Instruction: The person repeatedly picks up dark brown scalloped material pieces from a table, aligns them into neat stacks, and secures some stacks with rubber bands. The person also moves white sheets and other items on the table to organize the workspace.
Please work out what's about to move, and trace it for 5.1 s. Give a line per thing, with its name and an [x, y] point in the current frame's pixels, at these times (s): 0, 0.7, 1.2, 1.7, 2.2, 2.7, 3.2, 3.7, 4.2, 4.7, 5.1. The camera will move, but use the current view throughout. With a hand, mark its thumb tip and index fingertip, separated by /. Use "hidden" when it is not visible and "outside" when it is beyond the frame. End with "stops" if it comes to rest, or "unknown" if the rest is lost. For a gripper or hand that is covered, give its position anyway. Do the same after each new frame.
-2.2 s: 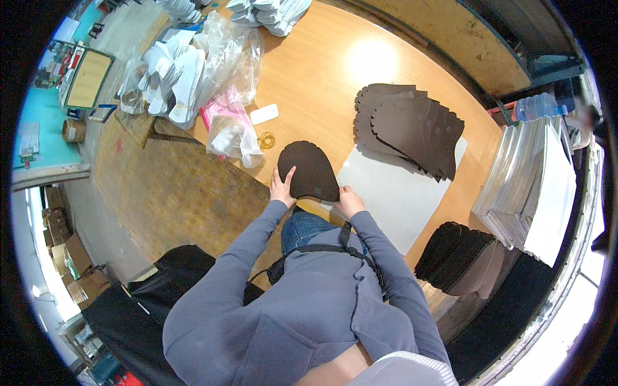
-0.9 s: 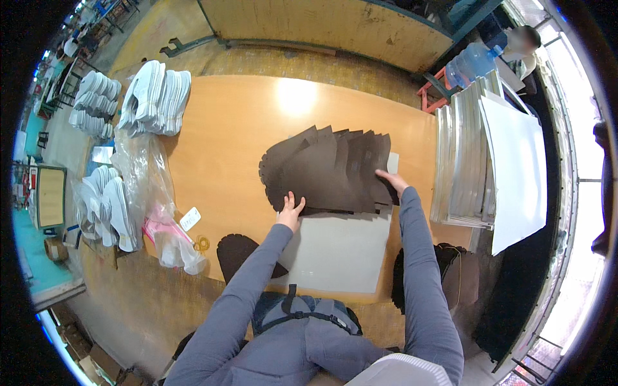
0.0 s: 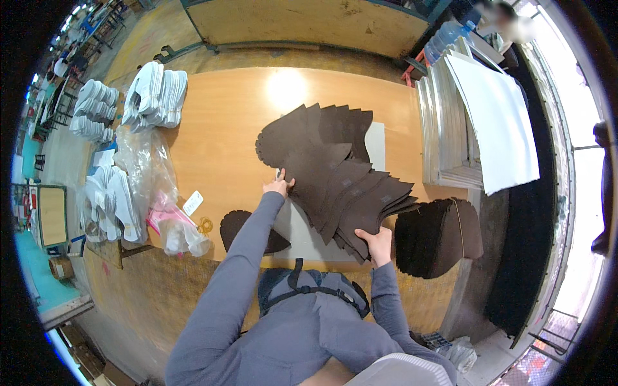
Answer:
stack of dark brown scalloped pieces: [355, 198] [396, 228] [401, 235] [385, 303] [359, 245] [353, 242] [342, 246] [340, 246] [338, 239] [337, 239] [337, 247]
left hand: [283, 190]/[294, 182] [359, 228]/[358, 204] [375, 283]/[376, 238] [351, 324]/[349, 279] [316, 257]/[304, 221] [331, 243]/[333, 231] [318, 245]/[324, 232] [319, 244]/[321, 221] [319, 237]/[323, 216] [320, 236]/[324, 224] [321, 247]/[322, 232]
right hand: [358, 231]/[362, 228] [374, 263]/[393, 247] [406, 243]/[392, 222] [407, 279]/[413, 243] [387, 254]/[379, 234] [358, 251]/[366, 238] [349, 254]/[362, 240] [346, 255]/[369, 236] [345, 253]/[350, 229] [346, 249]/[351, 228] [345, 252]/[356, 239]

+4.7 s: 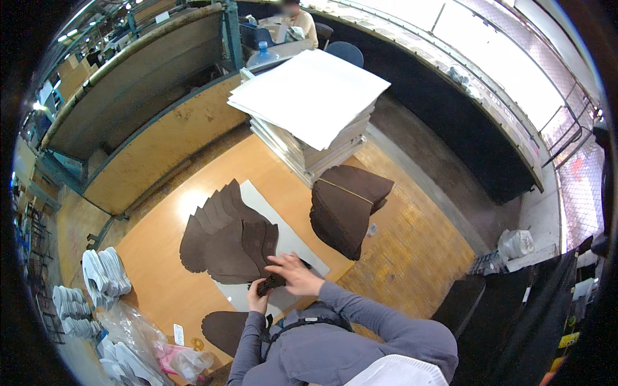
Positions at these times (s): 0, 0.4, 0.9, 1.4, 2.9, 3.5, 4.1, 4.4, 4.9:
stack of dark brown scalloped pieces: [273, 281] [282, 286] [297, 283] [296, 286] [231, 327] stops
stack of dark brown scalloped pieces: [241, 251] [241, 251] [241, 251] [241, 251] [241, 251] [241, 251] [245, 256] [250, 265] [271, 266]
left hand: [272, 289]/[265, 279] [276, 296]/[266, 285] [284, 290]/[280, 280] [283, 291]/[281, 281] [258, 350]/[231, 340] [230, 301]/[226, 298] [230, 274]/[219, 268] [235, 285]/[229, 279] [248, 281]/[256, 284]
right hand: [289, 282]/[271, 265] [299, 285]/[295, 270] [311, 271]/[305, 267] [299, 277]/[296, 270] [265, 322]/[242, 315] [290, 250]/[299, 245] [264, 262]/[270, 264] [268, 275]/[274, 270] [301, 278]/[303, 265]

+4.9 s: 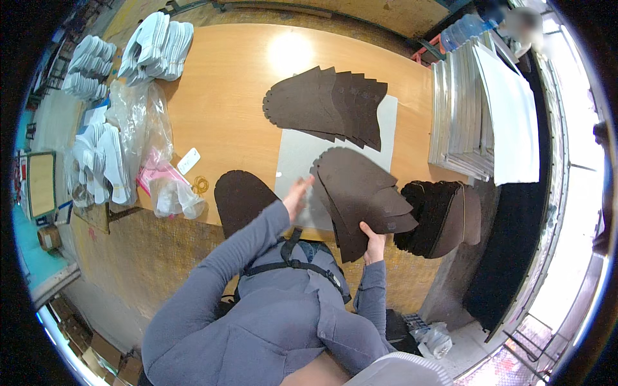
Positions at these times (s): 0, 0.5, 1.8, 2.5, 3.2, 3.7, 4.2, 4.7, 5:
stack of dark brown scalloped pieces: [360, 198] [373, 187] [345, 214] [346, 216] [377, 202] [341, 196] [340, 200] [357, 216] [359, 214]
left hand: [312, 178]/[309, 180] [351, 209]/[352, 182] [318, 212]/[326, 183] [322, 213]/[328, 193] [349, 215]/[340, 154] [330, 199]/[327, 182] [323, 198]/[322, 180] [324, 207]/[322, 186] [316, 201]/[326, 187]
right hand: [361, 224]/[370, 213] [402, 235]/[405, 210] [352, 219]/[372, 205] [349, 224]/[362, 205] [414, 220]/[427, 189] [383, 196]/[376, 186] [374, 199]/[371, 185] [352, 217]/[368, 191] [369, 220]/[374, 212]

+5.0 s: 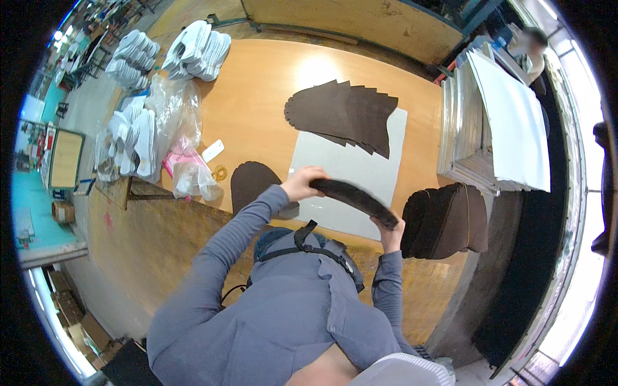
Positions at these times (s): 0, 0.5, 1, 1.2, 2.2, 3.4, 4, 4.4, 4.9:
stack of dark brown scalloped pieces: [355, 199] [343, 199] [242, 180] [223, 166] [258, 189] stops
stack of dark brown scalloped pieces: [343, 115] [343, 115] [343, 115] [343, 115] [343, 115] [335, 117] [337, 180] [321, 163] [322, 169]
left hand: [321, 194]/[330, 180] [317, 201]/[318, 186] [237, 201]/[232, 186] [219, 188]/[210, 174] [251, 203]/[241, 182] [293, 127]/[294, 116] [296, 161]/[303, 151] [296, 150]/[298, 140] [280, 137]/[286, 139]
right hand: [371, 219]/[376, 210] [358, 213]/[361, 205] [276, 188]/[280, 168] [258, 173]/[263, 153] [299, 190]/[300, 170] [357, 126]/[365, 122] [353, 201]/[363, 205] [395, 217]/[406, 218] [360, 192]/[358, 195]

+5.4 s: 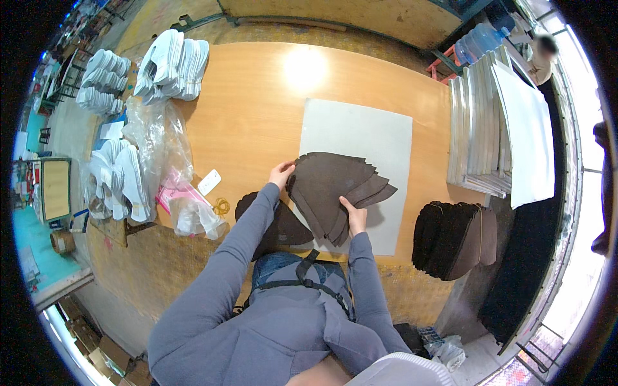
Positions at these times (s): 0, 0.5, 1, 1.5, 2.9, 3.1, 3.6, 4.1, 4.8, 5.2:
stack of dark brown scalloped pieces: [334, 191] [357, 187] [392, 244] [377, 237] [372, 224] [334, 210] [266, 214] [266, 216] [266, 222] [266, 222]
left hand: [295, 165]/[295, 163] [321, 186]/[296, 166] [364, 240]/[369, 220] [360, 240]/[371, 225] [351, 229]/[350, 212] [316, 214]/[305, 193] [255, 223]/[243, 212] [268, 243]/[255, 213] [296, 222]/[275, 201] [288, 225]/[267, 202]
right hand: [339, 200]/[344, 198] [361, 210]/[369, 199] [422, 233]/[422, 212] [386, 243]/[399, 232] [385, 233]/[394, 219] [361, 223]/[368, 204] [299, 224]/[301, 199] [303, 238]/[285, 209] [375, 220]/[395, 208] [383, 221]/[402, 220]

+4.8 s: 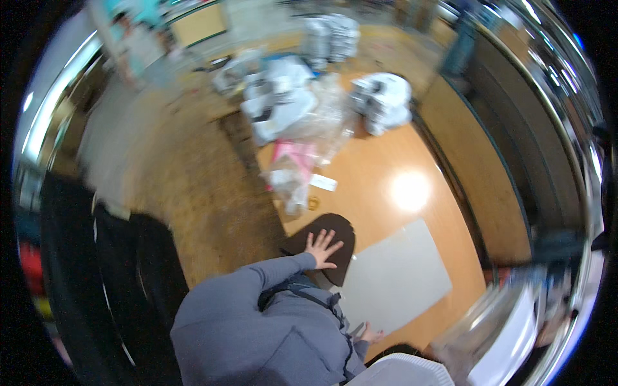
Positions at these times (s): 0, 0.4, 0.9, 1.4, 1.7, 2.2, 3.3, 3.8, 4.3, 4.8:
large pale grey sheet: [394, 278] [392, 284] [404, 286] [532, 339] [510, 360] [511, 341] stops
yellow rubber band: [313, 203] [313, 203] [313, 203] [313, 203] [313, 203] hidden [319, 207] [320, 200] [326, 183] [347, 249]
right hand: [367, 322]/[385, 328] [371, 327]/[381, 339] [393, 325]/[402, 319] [484, 385]/[490, 381] [483, 380]/[483, 384] [482, 379]/outside [391, 259]/[397, 254] [380, 273]/[383, 268] [375, 275]/[376, 270] [343, 267]/[341, 260]

